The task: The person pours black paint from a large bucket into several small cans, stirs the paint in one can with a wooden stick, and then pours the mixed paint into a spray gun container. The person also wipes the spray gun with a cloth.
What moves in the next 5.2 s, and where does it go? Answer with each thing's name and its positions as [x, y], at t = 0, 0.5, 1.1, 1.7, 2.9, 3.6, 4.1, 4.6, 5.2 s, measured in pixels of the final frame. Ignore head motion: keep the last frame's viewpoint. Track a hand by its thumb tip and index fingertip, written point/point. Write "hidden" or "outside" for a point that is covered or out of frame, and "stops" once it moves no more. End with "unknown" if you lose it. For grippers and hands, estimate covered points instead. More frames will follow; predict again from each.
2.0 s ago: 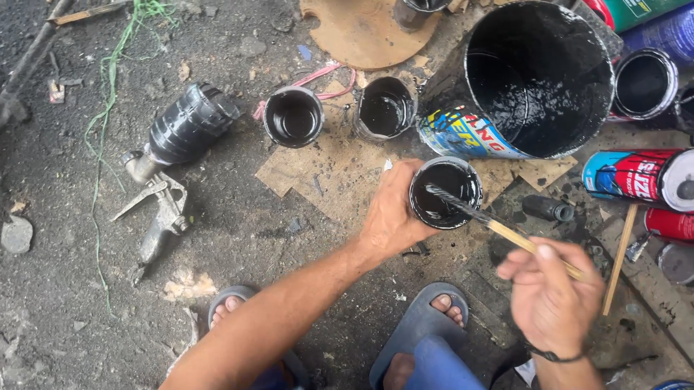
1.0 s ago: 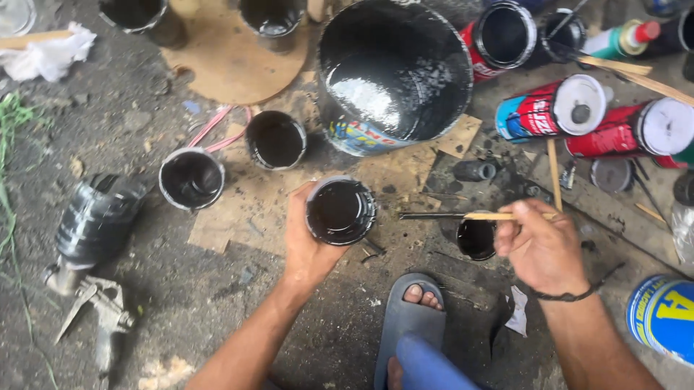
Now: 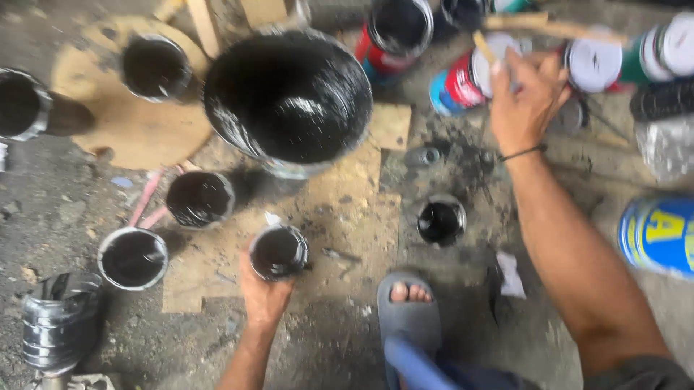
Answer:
small white cloth: [510, 275] [510, 275] [528, 270] [300, 347] [204, 371] outside outside outside outside
spray gun with plastic bottle reservoir: [60, 336] [60, 336] [60, 336] [60, 336] [60, 336] [60, 336] [94, 346] [33, 344] [36, 317]
left hand: [299, 262]/[261, 234] [299, 272]/[251, 238] [276, 370]/[288, 347] [279, 369]/[270, 367] outside/[177, 378] outside outside outside outside
right hand: [499, 64]/[510, 45] [552, 213]/[554, 205] [533, 272]/[531, 264] [309, 336]/[289, 319] [197, 372]/[183, 347] outside/[147, 372] [130, 376]/[135, 368] outside [99, 386]/[92, 384]

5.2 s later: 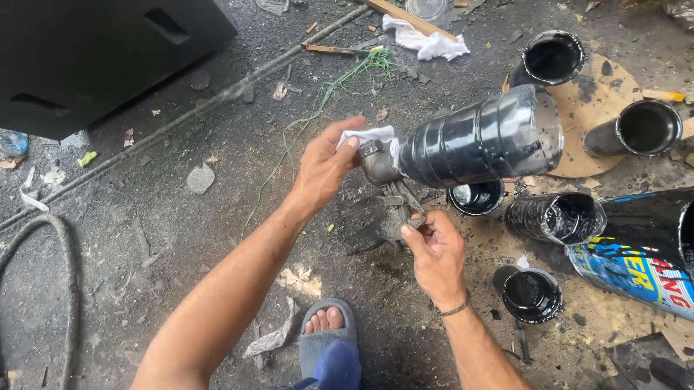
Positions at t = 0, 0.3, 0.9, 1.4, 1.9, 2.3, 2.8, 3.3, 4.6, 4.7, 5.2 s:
clear plastic cup of black paint: [528, 292] [528, 292] [528, 292] [526, 288] [628, 314] [683, 334] [663, 325] [615, 342] [597, 342] [600, 340] [599, 333]
small white cloth: [365, 136] [376, 133] [435, 185] [478, 221] [484, 227] [470, 231] [469, 238] [467, 237] stops
spray gun with plastic bottle reservoir: [434, 163] [447, 156] [369, 170] [441, 269] [459, 276] [473, 284] [476, 295] [447, 279] [443, 268] stops
left hand: [350, 142]/[365, 130] [372, 163]/[377, 132] [423, 221]/[413, 214] [464, 251]/[457, 229] [446, 286]/[471, 228] [470, 293]/[463, 233] [468, 299]/[462, 239] [463, 301]/[462, 239] [466, 294]/[464, 237] stops
right hand: [405, 228]/[408, 224] [408, 232]/[408, 229] [501, 380]/[514, 362] [504, 303]/[532, 274] [568, 318]/[632, 280] [677, 304]/outside [632, 314]/[686, 311] outside/[592, 345] [611, 373]/[544, 349] [612, 369]/[547, 346] [593, 354]/[552, 340]

